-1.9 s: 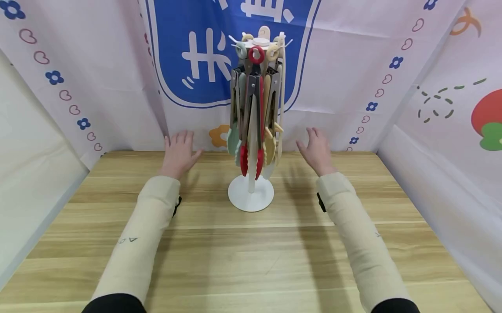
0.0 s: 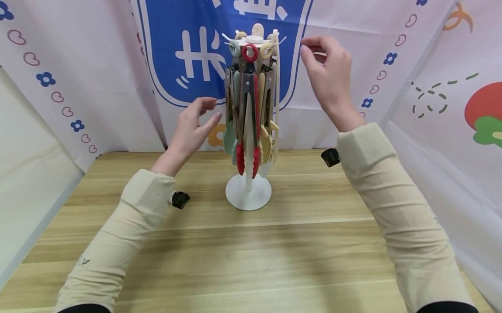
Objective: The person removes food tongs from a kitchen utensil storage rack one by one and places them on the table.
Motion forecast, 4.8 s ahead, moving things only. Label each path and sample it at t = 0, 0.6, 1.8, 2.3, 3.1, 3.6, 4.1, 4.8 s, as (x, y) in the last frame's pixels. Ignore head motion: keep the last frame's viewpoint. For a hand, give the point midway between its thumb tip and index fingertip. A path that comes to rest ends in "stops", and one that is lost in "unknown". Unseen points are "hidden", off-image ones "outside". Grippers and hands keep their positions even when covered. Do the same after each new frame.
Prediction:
mint green tongs: (230, 110) (230, 110) (234, 108) (234, 108) (229, 101) (224, 99) (213, 105) (204, 121)
left hand: (212, 108) (219, 106) (229, 109) (230, 111) (226, 107) (222, 106) (210, 110) (200, 124)
right hand: (295, 45) (277, 35) (273, 38) stops

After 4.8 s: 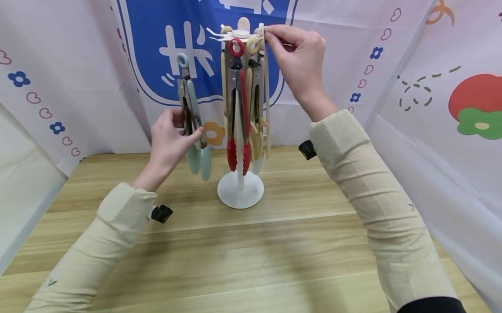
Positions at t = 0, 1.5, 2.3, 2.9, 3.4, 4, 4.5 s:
mint green tongs: (191, 120) (186, 165) (184, 187) (183, 193) (184, 195) stops
left hand: (187, 123) (182, 157) (181, 179) (182, 186) (183, 187) stops

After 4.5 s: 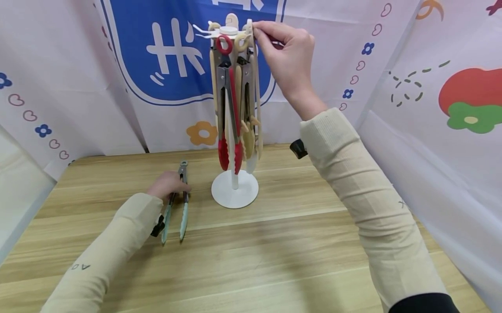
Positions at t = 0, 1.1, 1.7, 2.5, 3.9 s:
left hand: (177, 191) (201, 151) (207, 129) (223, 114) (219, 109)

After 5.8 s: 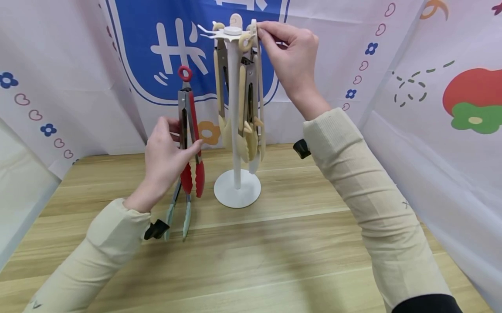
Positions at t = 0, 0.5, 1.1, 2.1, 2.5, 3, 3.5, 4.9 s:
red tongs: (189, 134) (175, 140) (162, 145) (148, 153) (144, 156) (141, 163) (141, 171) (145, 188)
left hand: (183, 132) (170, 136) (157, 140) (143, 147) (139, 149) (135, 156) (136, 162) (143, 181)
right hand: (252, 28) (252, 28) (252, 28) (253, 25) (251, 25) (248, 27) (249, 27) (241, 36)

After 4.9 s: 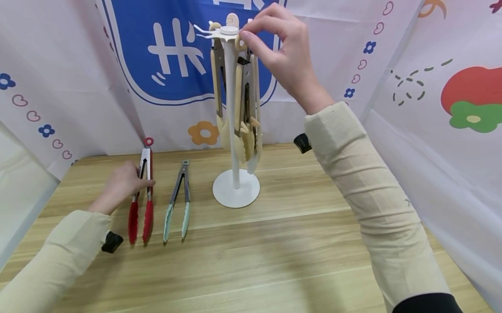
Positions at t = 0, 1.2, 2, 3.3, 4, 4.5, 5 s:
red tongs: (144, 189) (145, 195) (148, 203) (146, 229) stops
left hand: (141, 182) (144, 189) (149, 194) (174, 166) (190, 131) (194, 112) (202, 104)

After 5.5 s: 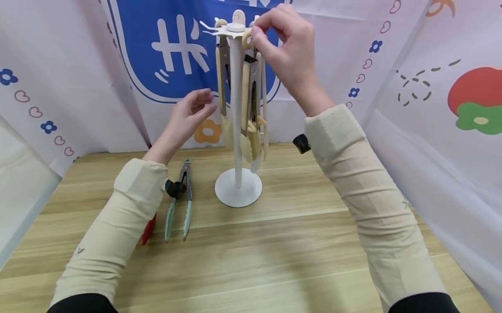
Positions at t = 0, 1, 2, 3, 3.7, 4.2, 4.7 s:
white rotating utensil rack: (237, 115) (240, 117) (247, 118) stops
right hand: (249, 32) (259, 33) (274, 31) (274, 32) (274, 31) (272, 30) (258, 14)

